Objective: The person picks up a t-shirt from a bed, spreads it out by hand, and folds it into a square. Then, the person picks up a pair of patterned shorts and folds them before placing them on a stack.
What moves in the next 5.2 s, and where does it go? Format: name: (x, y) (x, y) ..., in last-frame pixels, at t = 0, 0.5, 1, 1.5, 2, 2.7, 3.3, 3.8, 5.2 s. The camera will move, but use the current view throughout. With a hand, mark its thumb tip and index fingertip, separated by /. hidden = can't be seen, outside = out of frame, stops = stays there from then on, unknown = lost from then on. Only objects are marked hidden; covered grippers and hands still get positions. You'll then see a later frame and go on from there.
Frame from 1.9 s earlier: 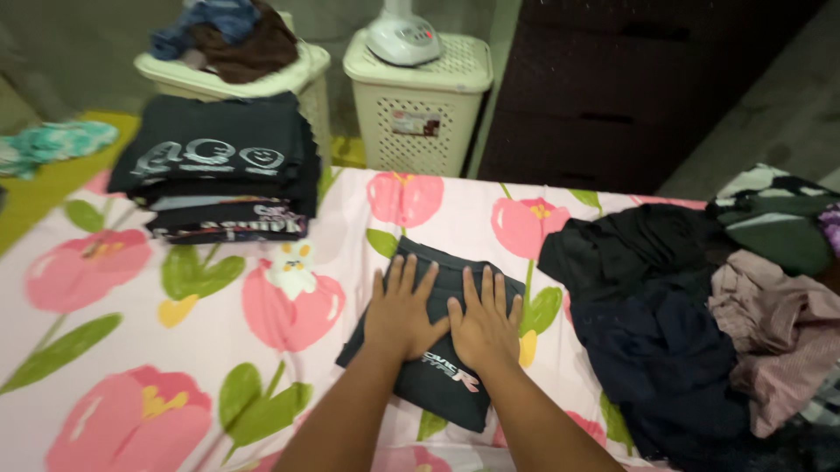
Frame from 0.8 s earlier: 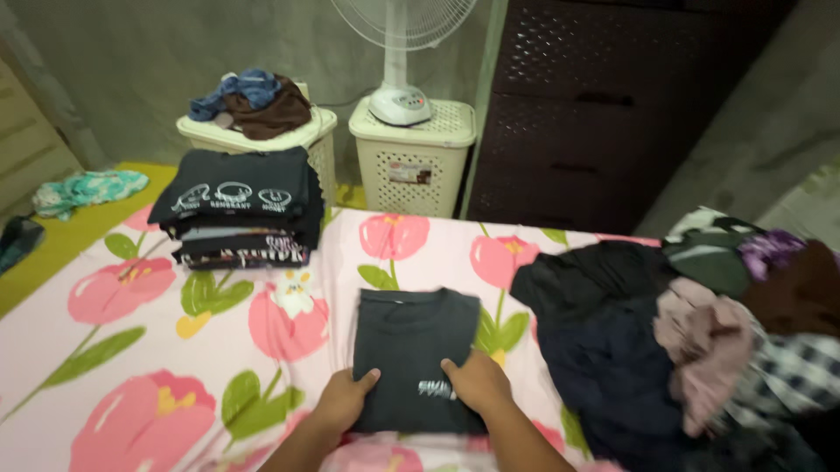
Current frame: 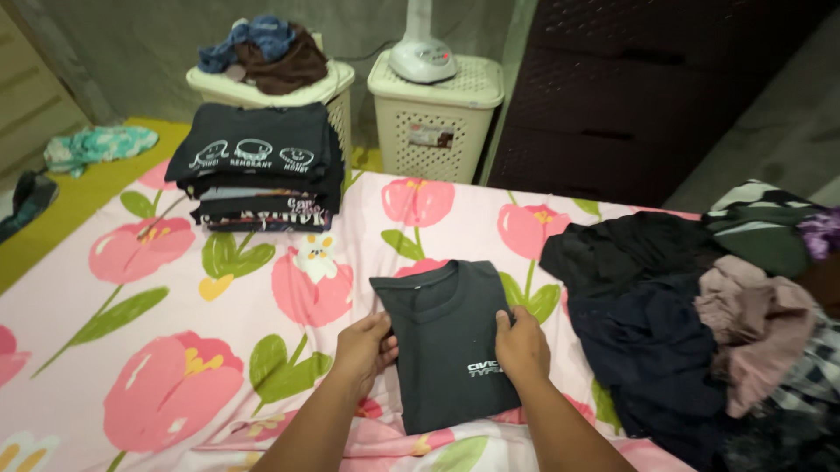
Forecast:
dark grey Civic Type R t-shirt: (450, 345) (449, 344) (453, 342) (454, 340) (453, 344) (449, 342) (447, 348) (452, 330) (409, 234)
left hand: (386, 319)/(392, 317) (392, 321)/(401, 325) (387, 316)/(394, 324) (381, 304)/(382, 320) (386, 305)/(384, 326) (400, 333)/(399, 354) (409, 343)/(406, 329) (446, 356)/(417, 318) (364, 230)/(341, 210)
right hand: (501, 310)/(511, 310) (501, 301)/(504, 307) (517, 299)/(519, 304) (506, 299)/(523, 297) (504, 297)/(510, 287) (501, 304)/(519, 282) (459, 328)/(461, 296) (469, 330)/(507, 305) (438, 230)/(432, 228)

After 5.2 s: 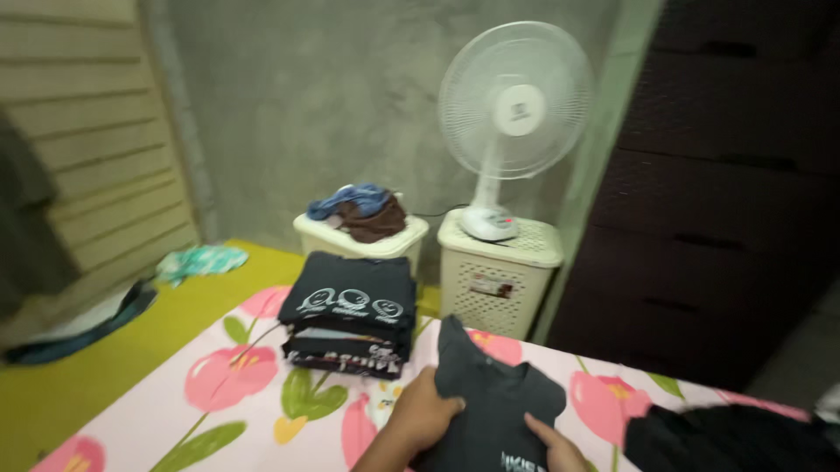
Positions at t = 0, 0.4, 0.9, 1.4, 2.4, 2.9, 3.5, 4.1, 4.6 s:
dark grey Civic Type R t-shirt: (496, 406) (411, 248) (368, 298) (365, 292) stops
left hand: (463, 406)/(440, 378) (377, 236)/(371, 232) (319, 284)/(310, 275) (303, 358)/(300, 360) outside outside (438, 404)/(438, 395) outside outside
right hand: (528, 407)/(519, 402) (447, 254)/(444, 251) (409, 309)/(412, 303) (438, 405)/(430, 393) outside outside outside outside outside

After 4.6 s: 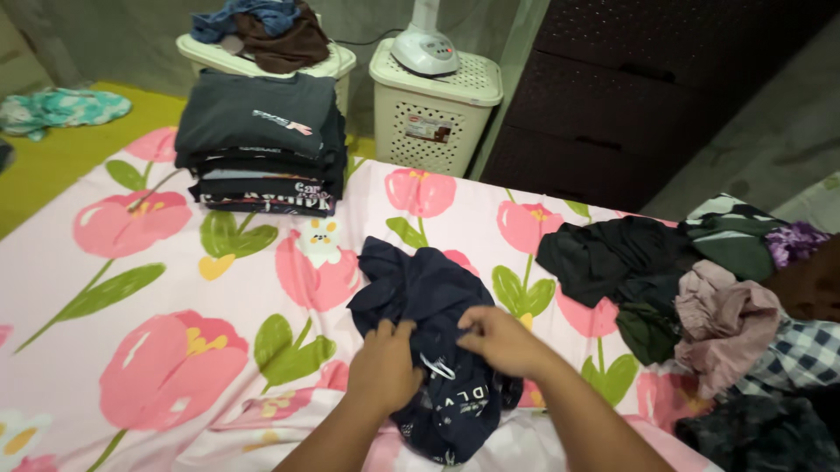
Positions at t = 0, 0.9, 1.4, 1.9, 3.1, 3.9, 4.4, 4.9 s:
navy patterned shorts: (430, 344) (464, 331) (503, 320) (529, 326) (492, 319) (434, 320) (459, 314) (487, 335)
left hand: (418, 372)/(410, 324) (406, 290)/(406, 287) (628, 417)/(640, 385) (542, 368)/(526, 348) (420, 345)/(409, 284) (359, 279)/(373, 277) (402, 307)/(381, 294) (517, 429)/(531, 404)
right hand: (461, 343)/(462, 332) (542, 273)/(536, 281) (515, 309)/(497, 313) (538, 270)/(501, 275) (596, 236)/(561, 235) (529, 296)/(530, 293) (402, 336)/(387, 330) (389, 275)/(370, 273)

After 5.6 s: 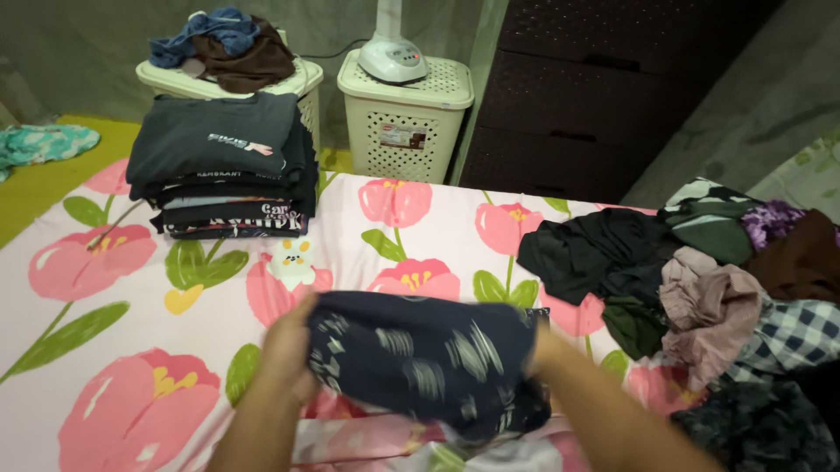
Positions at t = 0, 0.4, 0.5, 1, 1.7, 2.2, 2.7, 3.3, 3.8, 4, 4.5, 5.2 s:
navy patterned shorts: (427, 361) (493, 326) (492, 349) (544, 311) (531, 325) (488, 336) (441, 335) (456, 326) (495, 356) (502, 354) (518, 340) (503, 185)
left hand: (318, 295)/(345, 300) (358, 297)/(377, 284) (428, 306)/(441, 282) (472, 314)/(449, 291) (462, 254)/(473, 233) (406, 289)/(390, 284) (326, 260)/(314, 252) (352, 263)/(355, 265) (464, 263)/(469, 254) (471, 261)/(471, 257) (476, 290)/(488, 244) outside
right hand: (475, 319)/(463, 314) (592, 271)/(610, 249) (523, 304)/(528, 259) (641, 253)/(639, 236) (607, 265)/(595, 260) (592, 264)/(581, 258) (523, 305)/(523, 284) (516, 234)/(511, 243) (496, 294)/(499, 285) (501, 300)/(500, 282) (517, 275)/(517, 249) outside

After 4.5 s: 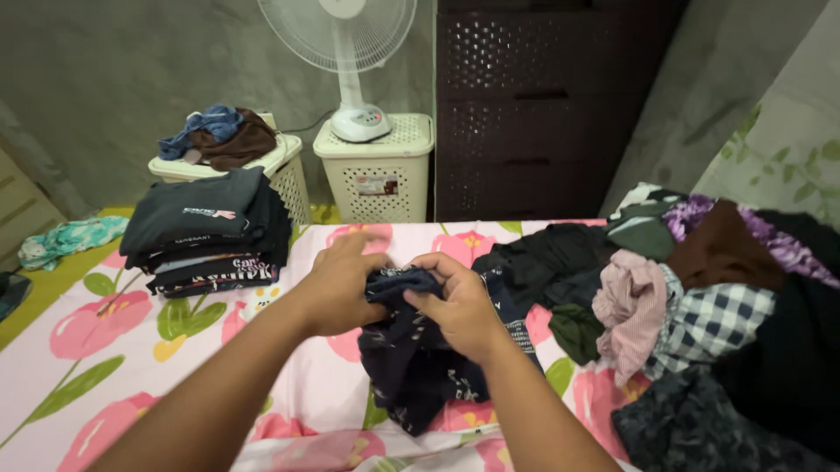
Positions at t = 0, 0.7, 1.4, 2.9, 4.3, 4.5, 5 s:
navy patterned shorts: (420, 347) (300, 221) (366, 258) (367, 355) (375, 331) stops
left hand: (383, 308)/(387, 267) outside (295, 112)/(298, 102) (329, 471)/(340, 454) (341, 333)/(335, 325) (341, 322)/(332, 314) (339, 327)/(299, 308)
right hand: (412, 291)/(413, 268) outside (394, 79)/(395, 77) (426, 471)/(409, 454) (406, 332)/(413, 322) (409, 319)/(416, 311) (408, 326)/(434, 302)

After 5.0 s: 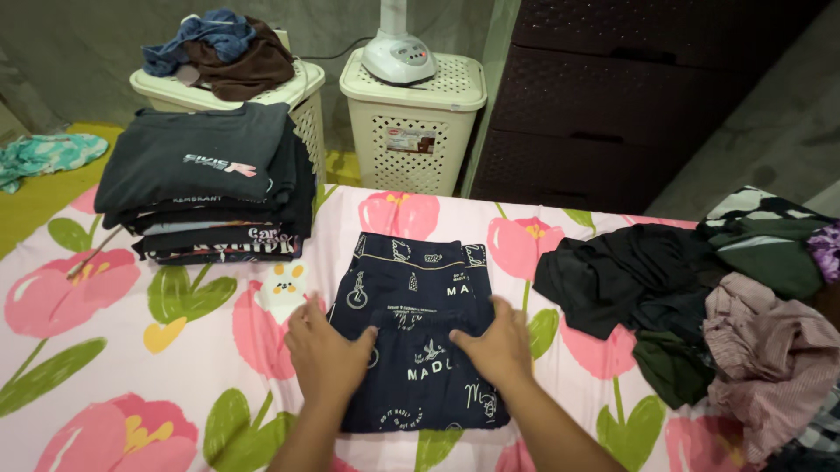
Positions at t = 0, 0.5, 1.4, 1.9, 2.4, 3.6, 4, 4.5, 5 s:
navy patterned shorts: (420, 334) (420, 341) (419, 398) (416, 394) (413, 397) (414, 373) (426, 354) (391, 190) (383, 207)
left hand: (370, 331)/(319, 301) (385, 347)/(374, 336) (367, 360)/(349, 347) (354, 419)/(318, 392) (339, 420)/(327, 382) (369, 383)/(352, 374) (375, 354)/(350, 336) (343, 172)/(316, 142) (329, 197)/(320, 175)
right hand: (455, 335)/(486, 305) (450, 335)/(448, 332) (456, 354)/(469, 347) (465, 345)/(479, 349) (476, 336)/(487, 313) (450, 372)/(475, 350) (464, 351)/(464, 340) (429, 201)/(436, 186) (420, 214)/(436, 201)

